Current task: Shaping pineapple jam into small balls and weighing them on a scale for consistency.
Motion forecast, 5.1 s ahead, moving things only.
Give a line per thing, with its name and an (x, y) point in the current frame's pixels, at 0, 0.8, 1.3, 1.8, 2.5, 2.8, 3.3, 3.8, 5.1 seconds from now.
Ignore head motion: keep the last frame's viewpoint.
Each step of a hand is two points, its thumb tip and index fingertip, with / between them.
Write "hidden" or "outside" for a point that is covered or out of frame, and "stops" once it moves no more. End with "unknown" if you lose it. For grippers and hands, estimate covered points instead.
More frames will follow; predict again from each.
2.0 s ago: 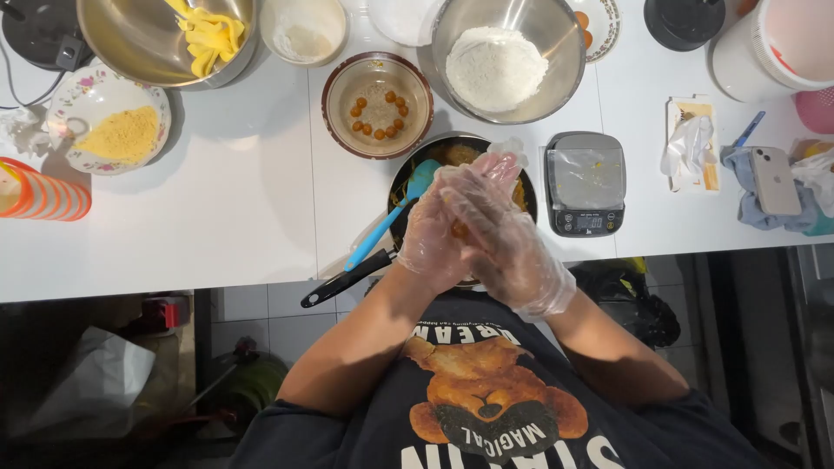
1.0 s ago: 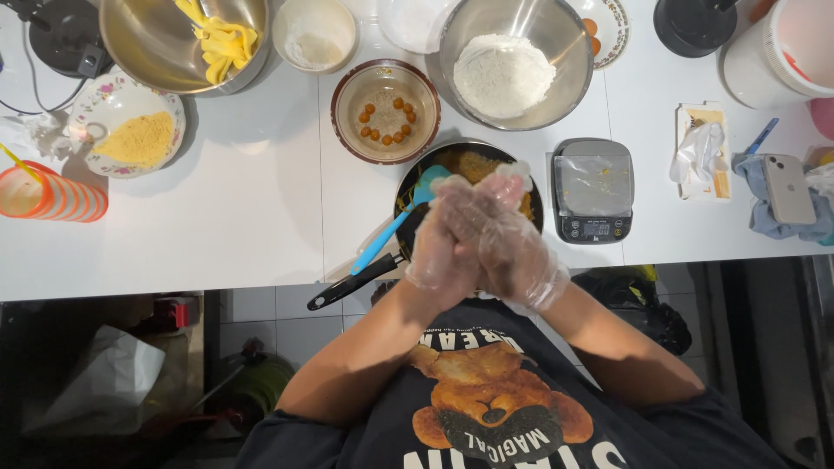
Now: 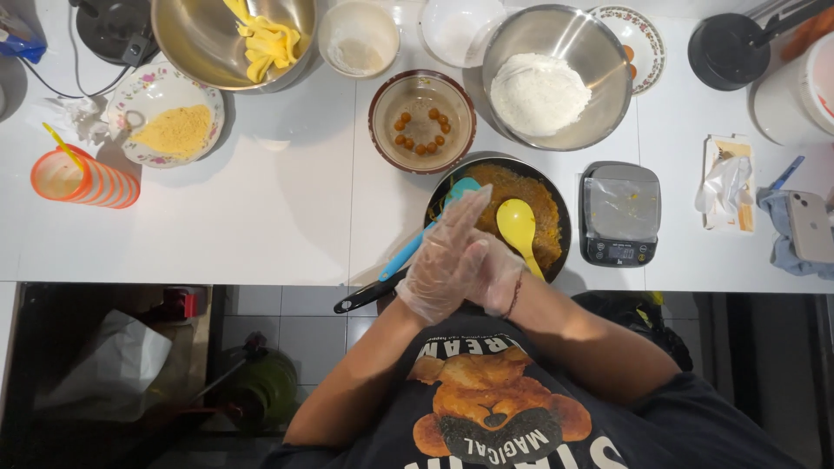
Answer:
left hand: (487, 244)/(488, 193) (224, 275)/(242, 218) (225, 269)/(247, 215) (230, 272)/(250, 221) (230, 278)/(248, 225) (254, 269)/(265, 218) (346, 238)/(381, 190) (365, 248)/(393, 207) (377, 268)/(354, 271)
right hand: (454, 221)/(442, 229) (441, 111)/(441, 117) (416, 123)/(406, 126) (410, 117)/(404, 118) (409, 104)/(401, 109) (427, 113)/(422, 108) (480, 267)/(461, 263) (468, 279)/(469, 276) (440, 279)/(438, 267)

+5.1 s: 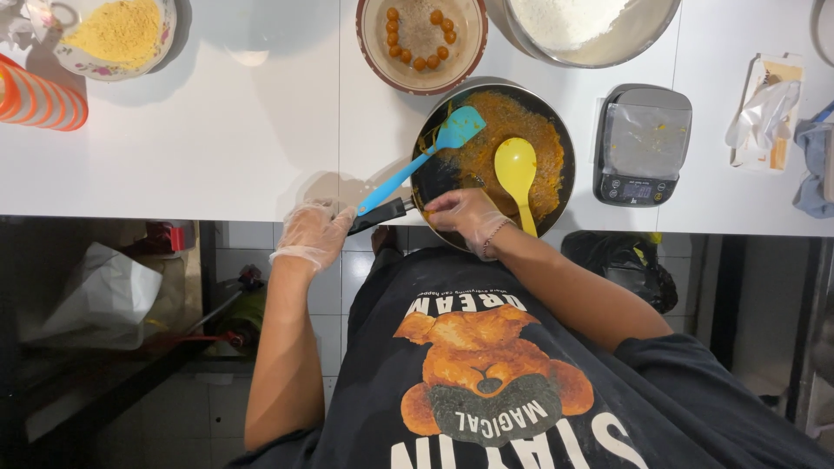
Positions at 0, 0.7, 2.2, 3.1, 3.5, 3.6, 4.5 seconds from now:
small pineapple jam ball: (427, 214) (466, 197) hidden (658, 144) (644, 137) (646, 137) hidden
left hand: (360, 208)/(337, 211) (370, 206)/(354, 217) (351, 151)/(420, 129) (399, 134)/(449, 120) (386, 149)/(435, 127) (391, 151)/(440, 128) (601, 129)/(634, 140)
right hand: (431, 221)/(428, 207) (477, 204)/(464, 181) (662, 141)/(660, 131) (669, 164)/(680, 147) (642, 146)/(653, 129) (645, 142)/(653, 128) (731, 138)/(729, 124)

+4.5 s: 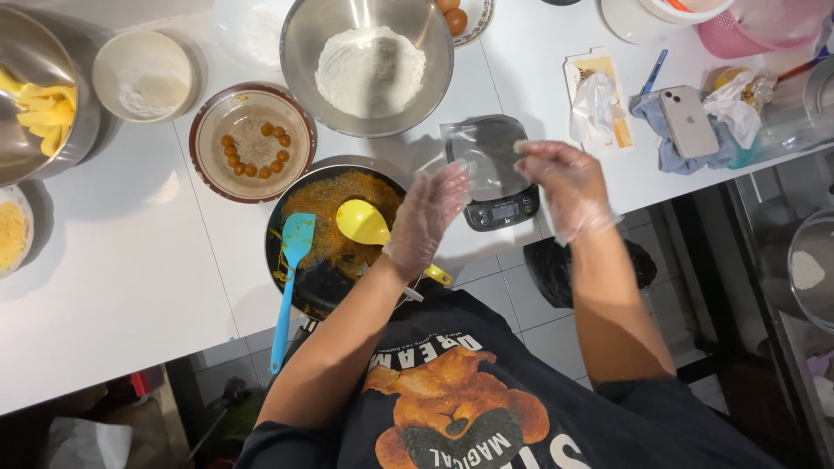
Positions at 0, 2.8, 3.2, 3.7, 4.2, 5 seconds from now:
small pineapple jam ball: hidden hidden (362, 242) hidden hidden (231, 129)
left hand: (415, 186)/(458, 180) (297, 288)/(279, 241) (276, 233)/(308, 200) (112, 317)/(130, 251) outside/(30, 421) (245, 381)/(238, 376)
right hand: (524, 158)/(520, 145) (301, 274)/(274, 226) (377, 231)/(353, 215) (281, 191)/(269, 208) (252, 129)/(248, 123) (336, 256)/(330, 236)

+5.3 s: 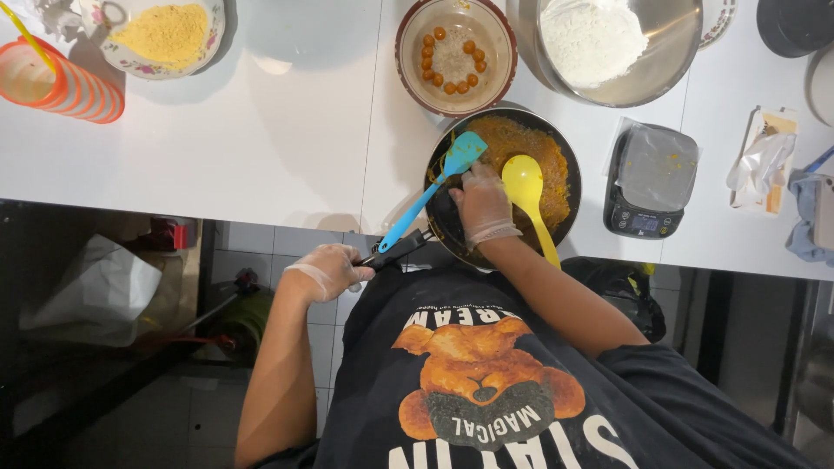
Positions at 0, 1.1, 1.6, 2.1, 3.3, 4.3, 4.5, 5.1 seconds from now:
small pineapple jam ball: hidden (505, 191) (520, 206) (504, 199) (670, 173) (666, 174) (655, 176) (666, 171)
left hand: (371, 271)/(357, 271) (389, 242)/(358, 224) (525, 210)/(516, 185) (514, 206)/(513, 197) (458, 209)/(462, 200) (454, 210)/(468, 197) (459, 211)/(467, 194) (463, 210)/(465, 193)
right hand: (452, 192)/(464, 174) (505, 212)/(505, 177) (505, 219)/(514, 197) (511, 210)/(510, 207) (731, 168)/(732, 162) (667, 179)/(666, 165) (651, 180)/(652, 172) (673, 176)/(665, 169)

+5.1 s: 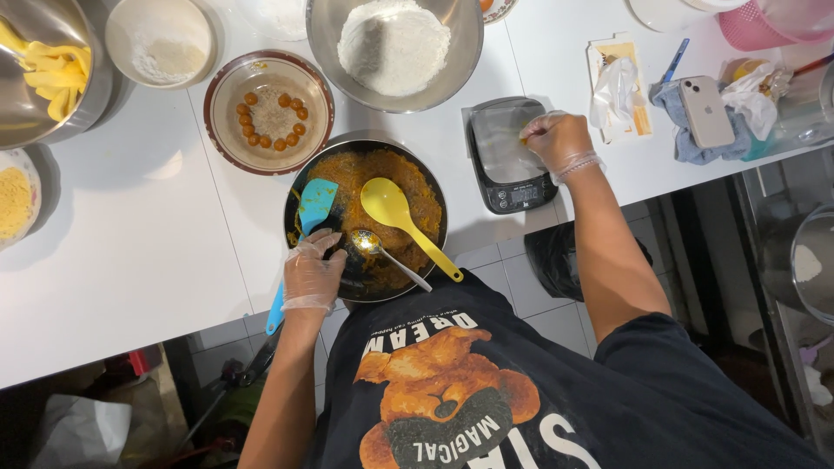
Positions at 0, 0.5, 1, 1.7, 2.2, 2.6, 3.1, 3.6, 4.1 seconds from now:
small pineapple jam ball: (524, 137) (532, 136) (528, 138) (519, 141) (519, 141) (519, 141) (520, 143) (536, 142) (552, 125)
clear plastic sheet: (503, 138) (509, 133) (512, 135) (508, 131) (508, 131) (508, 131) (508, 131) (514, 148) (515, 154)
left hand: (340, 252)/(338, 235) (338, 252)/(335, 235) (336, 252)/(333, 234) (342, 251)/(341, 233) (318, 246)/(316, 230) (343, 240)/(338, 219) (488, 201)/(483, 180) (491, 188)/(498, 162) (490, 187)/(490, 174)
right hand: (534, 139)/(524, 135) (539, 134)/(531, 127) (535, 136)/(533, 124) (410, 213)/(402, 202) (362, 233)/(348, 236) (418, 189)/(417, 172) (517, 148)/(507, 140) (534, 148)/(529, 141) (554, 124)/(550, 113)

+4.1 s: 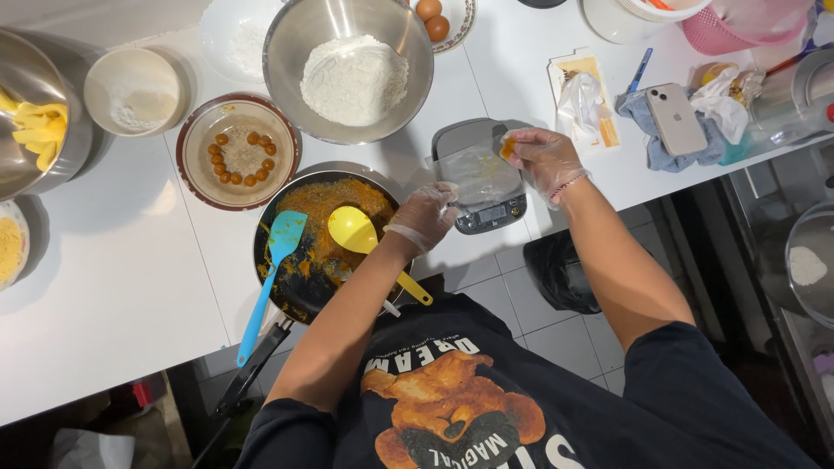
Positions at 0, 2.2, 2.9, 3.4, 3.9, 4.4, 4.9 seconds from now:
small pineapple jam ball: (508, 149) hidden hidden hidden hidden hidden (316, 272)
left hand: (458, 210)/(458, 197) (282, 239)/(358, 214) (237, 273)/(274, 231) (271, 277)/(249, 279) (253, 245)/(307, 216) (263, 271)/(277, 221) (234, 275)/(278, 250)
right hand: (513, 147)/(509, 136) (288, 318)/(256, 261) (295, 303)/(265, 265) (279, 309)/(251, 266) (298, 273)/(261, 242) (267, 294)/(243, 243) (311, 233)/(290, 251)

